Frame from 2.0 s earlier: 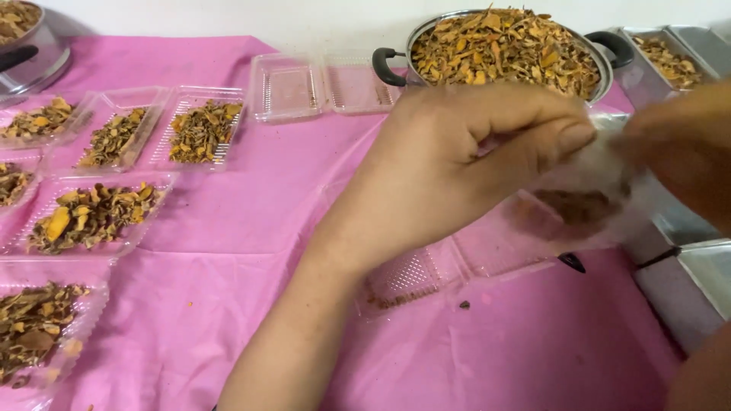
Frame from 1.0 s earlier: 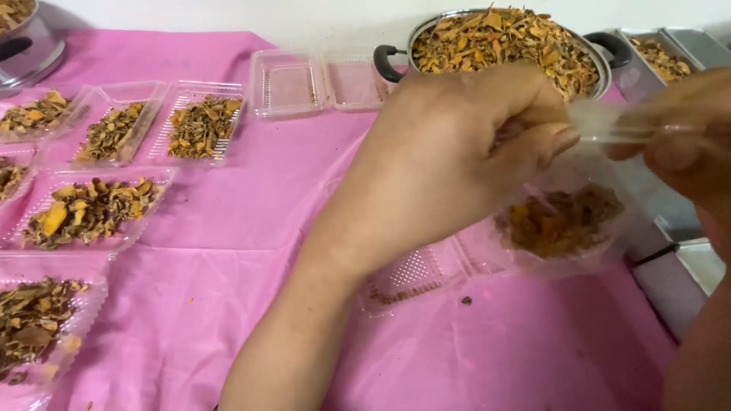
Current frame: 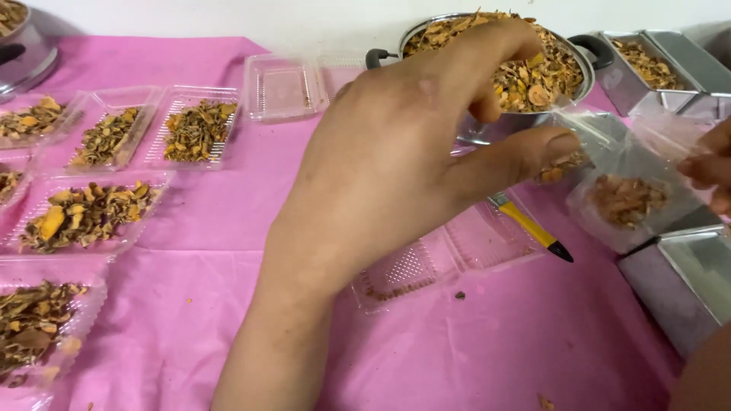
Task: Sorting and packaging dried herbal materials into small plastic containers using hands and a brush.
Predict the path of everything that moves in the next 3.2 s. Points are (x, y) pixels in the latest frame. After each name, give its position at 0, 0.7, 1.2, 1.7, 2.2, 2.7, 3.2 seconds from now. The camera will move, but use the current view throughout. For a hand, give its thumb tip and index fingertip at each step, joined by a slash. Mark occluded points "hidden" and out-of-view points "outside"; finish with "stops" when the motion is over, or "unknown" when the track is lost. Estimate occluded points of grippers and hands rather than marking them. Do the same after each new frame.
empty clear clamshell container with crumbs: (445, 245) (433, 223) (332, 204) (254, 127) (301, 80) (319, 81) (316, 83)
yellow brush with black tip: (522, 220) (530, 218) (557, 165) (612, 104) (539, 61) (547, 70) (559, 62)
left hand: (552, 146)/(533, 48) (422, 167)/(393, 175) (274, 149)/(284, 129) (188, 84)/(202, 62) (342, 76)/(311, 61) (313, 111)/(336, 105) (313, 108)/(322, 97)

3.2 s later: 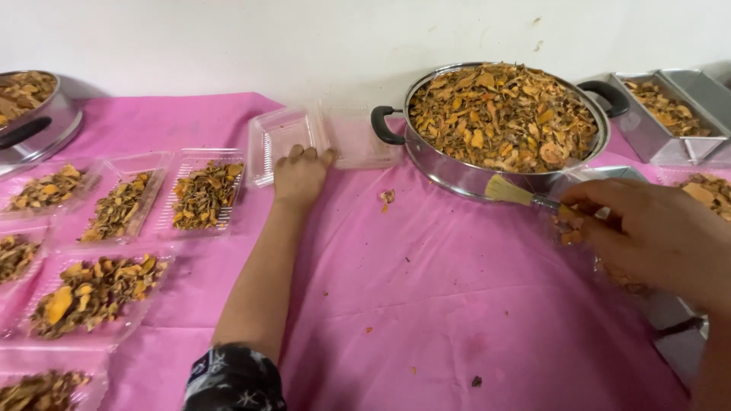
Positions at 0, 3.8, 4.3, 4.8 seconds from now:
yellow brush with black tip: (565, 210) hidden outside outside
clear clamshell container of dried herbs: (162, 198) (359, 267) (444, 339) (432, 316)
left hand: (321, 164)/(329, 152) (442, 309)/(441, 319) (410, 257)/(416, 274) (330, 255)/(328, 242)

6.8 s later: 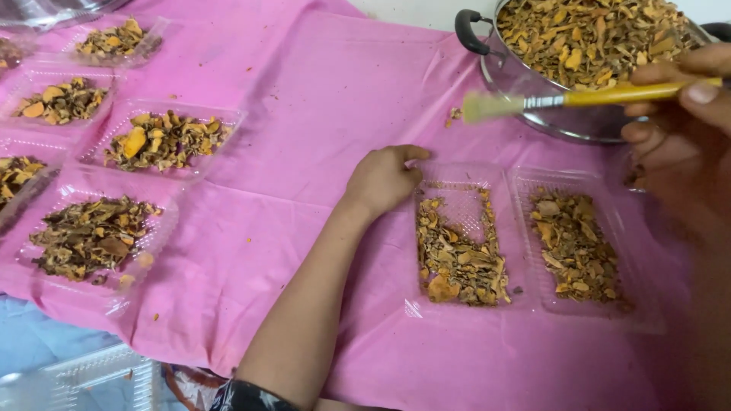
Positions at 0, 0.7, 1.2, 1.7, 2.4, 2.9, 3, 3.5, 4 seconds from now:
yellow brush with black tip: (600, 97) (500, 163) (468, 178) (519, 189) (476, 195) (461, 199) (474, 211) (490, 183) (504, 178)
left hand: (412, 173)/(432, 156) (421, 169)/(411, 170) (416, 162)/(411, 166) (415, 161)/(407, 168) stops
right hand: (686, 89)/(685, 62) (512, 157)/(512, 150) (480, 176)/(476, 165) (519, 172)/(526, 158) (488, 186)/(480, 178) (476, 201)/(469, 186) (490, 204)/(477, 192) (513, 174)/(505, 162) (516, 152)/(512, 158)

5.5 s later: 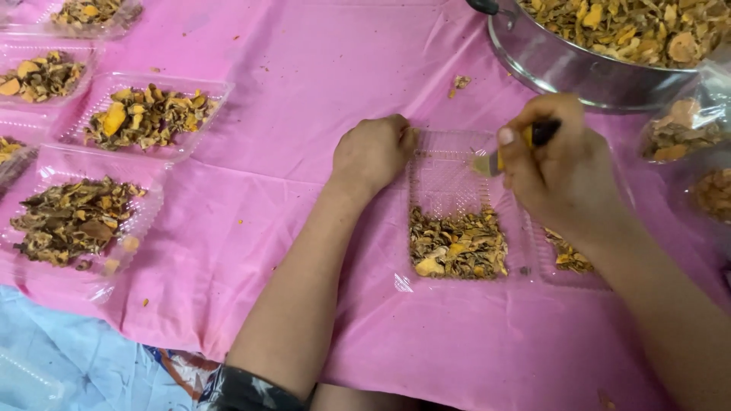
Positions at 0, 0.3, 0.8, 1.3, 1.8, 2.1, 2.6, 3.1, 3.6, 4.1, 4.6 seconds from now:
yellow brush with black tip: (514, 148) (533, 153) (506, 190) (511, 174) (467, 185) (512, 161) (500, 193) (542, 215) (606, 207) (644, 242) (680, 233)
left hand: (407, 132)/(401, 148) (409, 132)/(402, 145) (411, 131)/(402, 142) (407, 132)/(402, 145) (408, 134)/(402, 145) (411, 132)/(401, 144) (409, 136)/(401, 147) (408, 134)/(399, 146) (465, 211)/(437, 214) (479, 222)/(498, 232) (493, 249)/(498, 253)
right hand: (509, 128)/(520, 122) (515, 127)/(536, 140) (476, 189)/(486, 198) (495, 163)/(497, 166) (459, 188)/(445, 186) (512, 153)/(491, 162) (508, 210)/(488, 195) (563, 217)/(531, 209) (636, 197)/(605, 204) (708, 208)/(649, 228) outside/(705, 220)

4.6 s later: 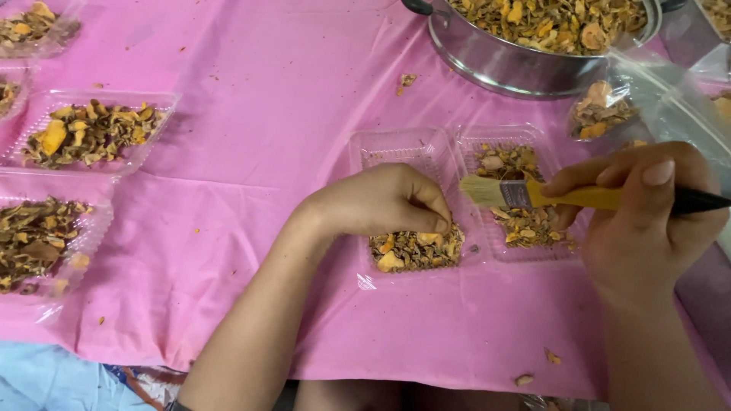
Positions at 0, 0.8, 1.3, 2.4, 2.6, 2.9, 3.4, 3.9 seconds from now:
yellow brush with black tip: (588, 196) (574, 186) (567, 235) (576, 245) (566, 235) (538, 230) (572, 222) (478, 173)
small orange dried herb slice: (432, 236) (442, 145) (440, 166) (445, 159) (452, 157) (450, 156) (399, 140) (361, 128)
left hand: (442, 230)/(447, 234) (451, 160)/(456, 144) (442, 149)/(456, 148) (445, 142)/(461, 148) (449, 140)/(471, 147) (445, 148)/(458, 146) (408, 128)/(422, 134) (354, 133)/(362, 141)
right hand: (654, 165)/(609, 183) (664, 166)/(608, 171) (703, 230)/(626, 254) (672, 300)/(579, 254) (619, 234)/(577, 232) (568, 230)/(549, 233) (661, 229)/(610, 221) (484, 167)/(470, 159)

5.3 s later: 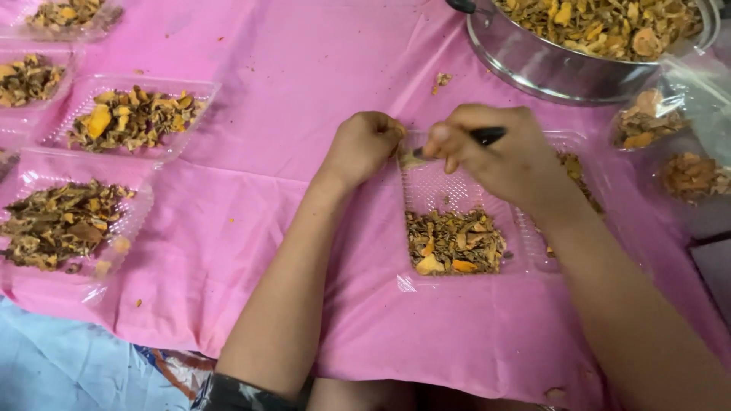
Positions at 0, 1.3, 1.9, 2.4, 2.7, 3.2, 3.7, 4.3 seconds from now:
yellow brush with black tip: (451, 146) (495, 135) (460, 145) (479, 136) (473, 145) (449, 143) (501, 150) (516, 158)
right hand: (438, 134)/(429, 155) (476, 86)/(482, 112) (452, 118)/(450, 138) (492, 72)/(476, 121) (474, 84)/(466, 121) (443, 123)/(444, 139) (468, 105)/(503, 140) (495, 115)/(527, 140)

